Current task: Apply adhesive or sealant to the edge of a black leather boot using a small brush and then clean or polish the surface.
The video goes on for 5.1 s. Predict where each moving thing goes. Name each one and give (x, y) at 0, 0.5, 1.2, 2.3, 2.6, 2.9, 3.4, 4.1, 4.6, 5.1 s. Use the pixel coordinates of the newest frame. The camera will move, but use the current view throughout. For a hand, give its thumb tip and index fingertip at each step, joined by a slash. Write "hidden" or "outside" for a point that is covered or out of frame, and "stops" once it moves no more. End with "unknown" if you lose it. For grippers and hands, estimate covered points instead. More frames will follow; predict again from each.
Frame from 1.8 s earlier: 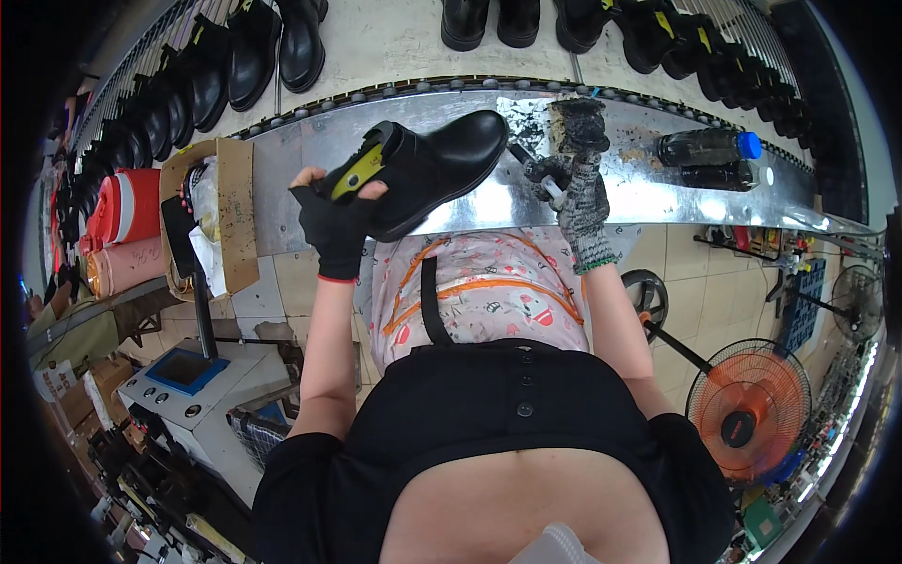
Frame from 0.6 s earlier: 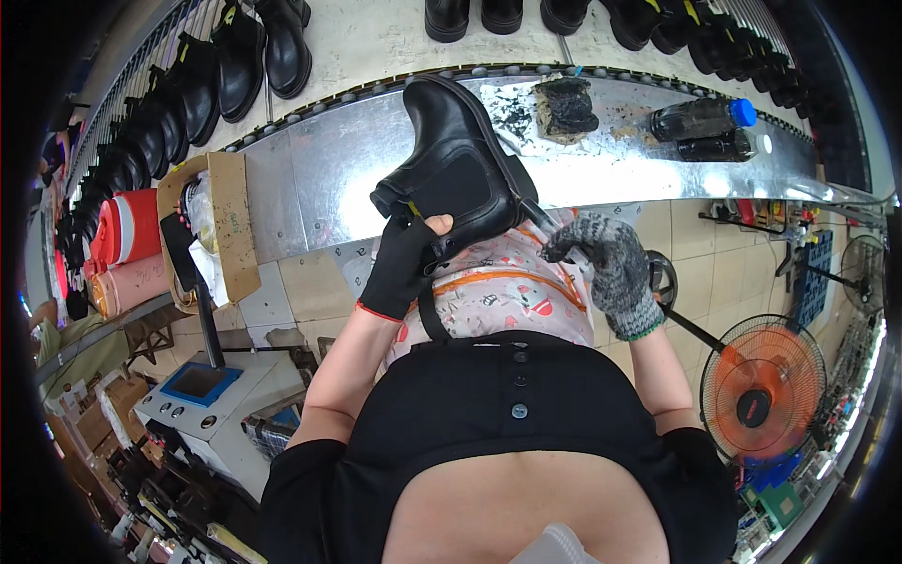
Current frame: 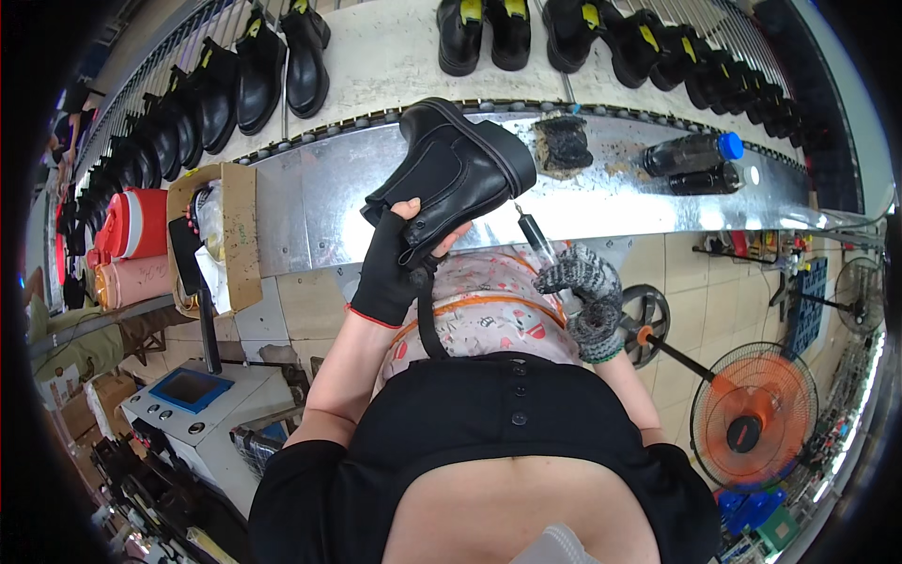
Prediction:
black leather ankle boot: (448, 172) (402, 84) (402, 31) stops
black leather ankle boot: (306, 62) (306, 62) (308, 67) (381, 148) (386, 184) (383, 184) (376, 174) (393, 171) (394, 174) (385, 170)
syringe applicator with black tip: (538, 245) (576, 219) (573, 216) (577, 210) (583, 214) (567, 214) (572, 187) (497, 150) (496, 153) (485, 148)
left hand: (413, 199)/(446, 199) (373, 103)/(389, 100) (352, 15)/(316, 13) (405, 186)/(371, 156) (348, 109)/(362, 98) (361, 66)/(395, 108) (310, 101)/(367, 167) (335, 98)/(392, 174) (334, 103)/(395, 174) (324, 97)/(386, 170)
right hand: (558, 294)/(546, 282) (559, 228)/(580, 202) (553, 212)/(560, 211) (555, 218)/(565, 205) (568, 226)/(595, 193) (565, 230)/(586, 198) (574, 217)/(571, 206) (507, 234)/(506, 182) (513, 223)/(501, 183) (508, 206)/(495, 180)

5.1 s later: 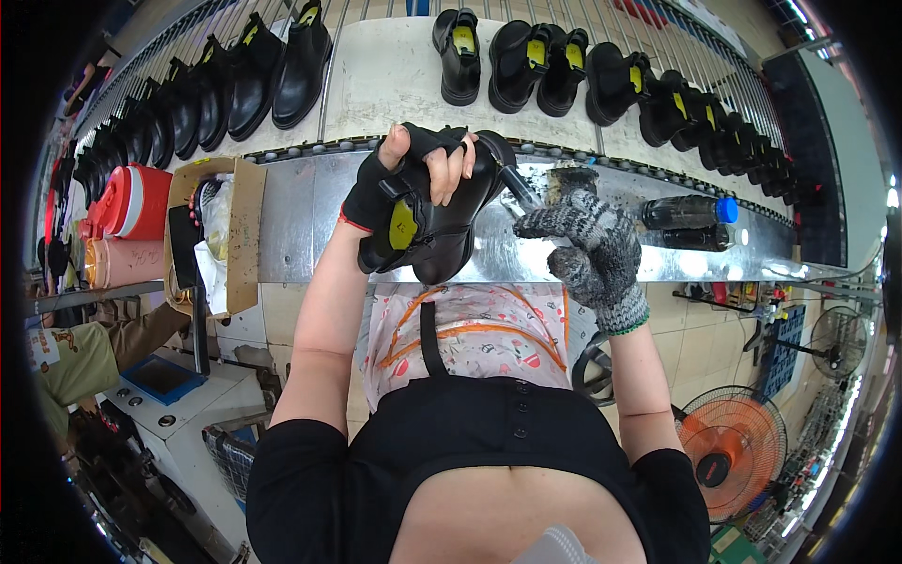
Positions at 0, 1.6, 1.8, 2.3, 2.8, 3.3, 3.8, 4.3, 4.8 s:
black leather ankle boot: (438, 207) (403, 173) (411, 170) (415, 185) (424, 216) (463, 232) (469, 236) (479, 219) (464, 182)
syringe applicator with black tip: (524, 196) (493, 245) (504, 242) (528, 241) (531, 232) (526, 255) (538, 288) (555, 289) (588, 238)
left hand: (384, 119)/(426, 201) (311, 81)/(362, 107) (346, 88)/(374, 95) (351, 120)/(334, 116) (387, 203)/(334, 189) (436, 281)/(426, 247) (453, 280)/(448, 255) (452, 249)/(458, 238) (415, 195)/(444, 192)
right hand: (540, 254)/(527, 227) (539, 231)/(499, 240) (560, 220)/(509, 235) (582, 219)/(532, 233) (545, 226)/(537, 227) (554, 243)/(521, 252) (556, 295)/(542, 294) (570, 330)/(554, 321) (576, 266)/(596, 241)

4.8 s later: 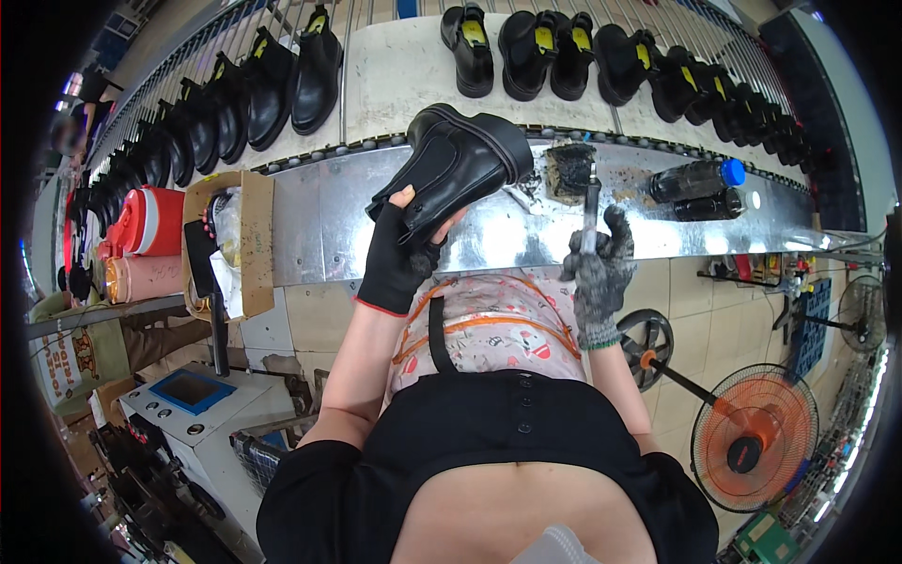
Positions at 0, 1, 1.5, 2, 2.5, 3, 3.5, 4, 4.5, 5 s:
black leather ankle boot: (451, 169) (411, 51) stops
syringe applicator with black tip: (591, 216) (578, 235) (585, 228) (596, 223) (598, 224) (595, 231) stops
left hand: (407, 187)/(438, 183) (392, 100)/(372, 90) (418, 186)/(400, 161) (435, 174)/(418, 153) stops
right hand: (580, 245)/(600, 218) (557, 246)/(557, 241) (555, 234)/(556, 233) (573, 212)/(574, 216) (578, 213)/(580, 217) (581, 218)/(583, 221) (581, 221)/(580, 217) (581, 224)/(585, 215) (573, 227)/(576, 227) (574, 225)/(576, 226)

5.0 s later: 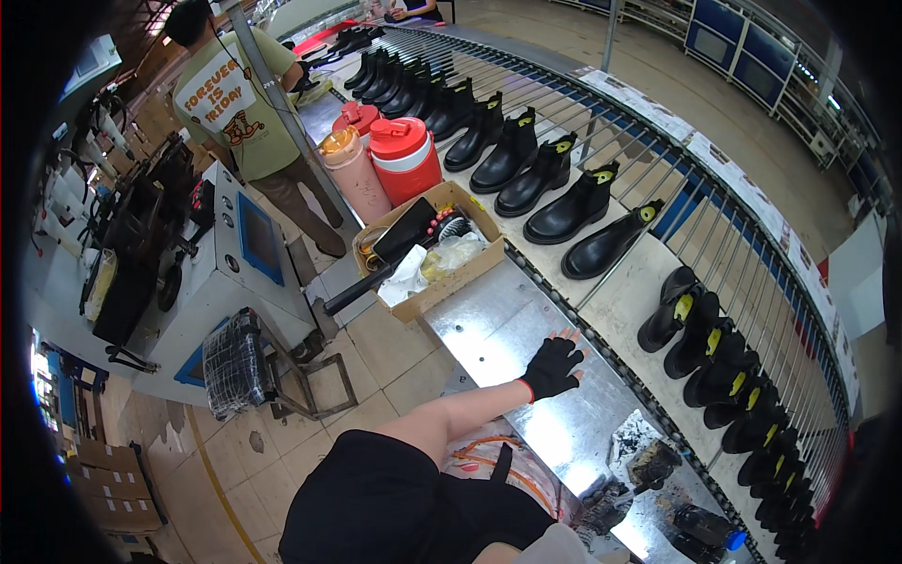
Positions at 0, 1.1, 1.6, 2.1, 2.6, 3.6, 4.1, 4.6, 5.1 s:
black leather ankle boot: (607, 244) (607, 244) (607, 244) (607, 244) (607, 244) (607, 244) (607, 244) (607, 244) (622, 257)
syringe applicator with black tip: (617, 498) (619, 499) (620, 498) (618, 499) (618, 500) (618, 499) (602, 446) (589, 436) (578, 440)
left hand: (578, 374)/(586, 349) (580, 374)/(586, 348) (579, 374)/(586, 348) (580, 373)/(585, 348) (579, 373)/(587, 349) (574, 373)/(582, 349) (573, 368)/(581, 344) (576, 362)/(584, 336) (635, 263)/(625, 236)
right hand: (614, 484)/(613, 485) (615, 483)/(613, 486) (618, 482)/(615, 487) (616, 482)/(615, 485) (616, 481)/(616, 484) (604, 493)/(599, 491) (579, 446)/(579, 445) (572, 436)/(580, 433) (565, 439)/(583, 423)

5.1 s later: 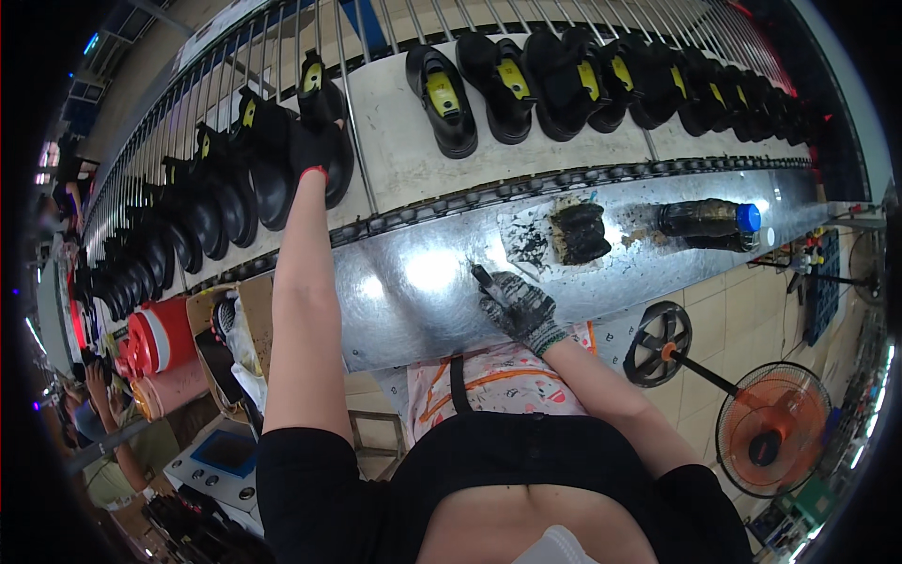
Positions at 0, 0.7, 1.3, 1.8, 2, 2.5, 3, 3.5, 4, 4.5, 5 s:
black leather ankle boot: (326, 134) (410, 264) (424, 275) (401, 329) (418, 331) (428, 330) (430, 331) (393, 294) (381, 264) (385, 252) (408, 244)
syringe applicator with black tip: (492, 288) (502, 263) (587, 288) (573, 306) (563, 294) (511, 302) (510, 296) (471, 280) (466, 290) (491, 299) (524, 287)
left hand: (341, 120)/(311, 116) (425, 269)/(383, 248) (399, 163)/(426, 196) (324, 388)/(392, 325) (332, 414)/(405, 342) (340, 421)/(413, 351) (341, 419)/(415, 351) (273, 335)/(355, 309) (249, 263)/(317, 248) (252, 225)/(313, 212) (317, 207)/(308, 195)
right hand: (482, 302)/(477, 272) (501, 280)/(509, 248) (592, 298)/(601, 267) (583, 325)/(579, 310) (584, 338)/(575, 316) (536, 372)/(526, 330) (534, 360)/(524, 312) (500, 314)/(480, 309) (491, 297)/(483, 306) (510, 298)/(496, 305) (564, 254)/(525, 278)

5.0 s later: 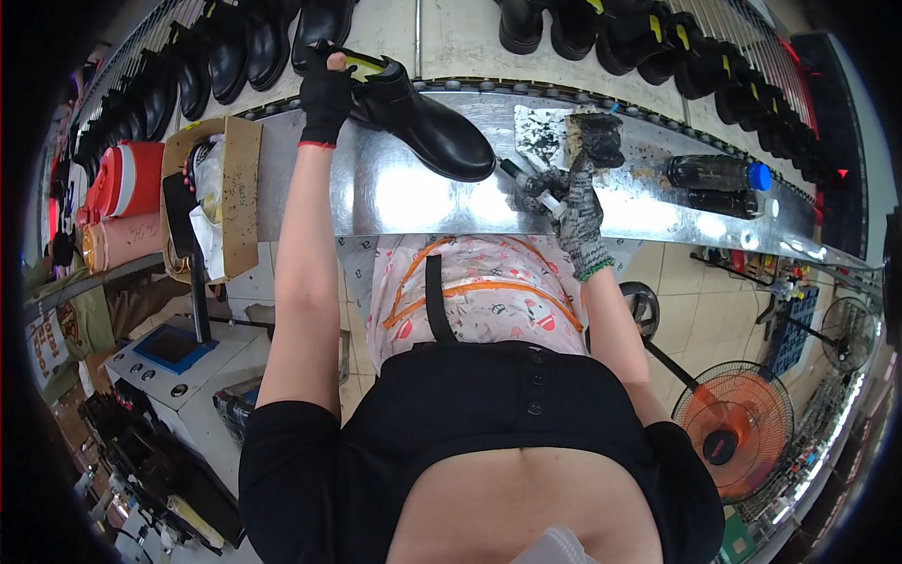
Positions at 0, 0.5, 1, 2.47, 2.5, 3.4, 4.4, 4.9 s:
black leather ankle boot: (416, 121) (429, 145) (454, 165) (473, 167) (474, 166) (433, 13) outside outside
black leather ankle boot: (321, 28) (321, 28) (321, 28) (321, 28) (321, 28) (321, 28) (342, 30) (410, 149)
syringe applicator with black tip: (530, 186) (549, 172) (546, 171) (550, 248) (552, 249) (590, 218) (587, 212) (592, 195)
left hand: (338, 53)/(331, 47) (397, 126)/(337, 112) (434, 193)/(376, 170) (456, 229)/(435, 202) (456, 227)/(436, 201) (413, 15)/(414, 12) (355, 10)/(336, 9) (427, 148)/(389, 123)
right hand: (580, 162)/(533, 177) (559, 173)/(569, 158) (571, 160)/(547, 172) (568, 284)/(550, 281) (571, 289)/(551, 283) (576, 226)/(592, 199) (567, 209)/(572, 211) (570, 201)/(574, 193)

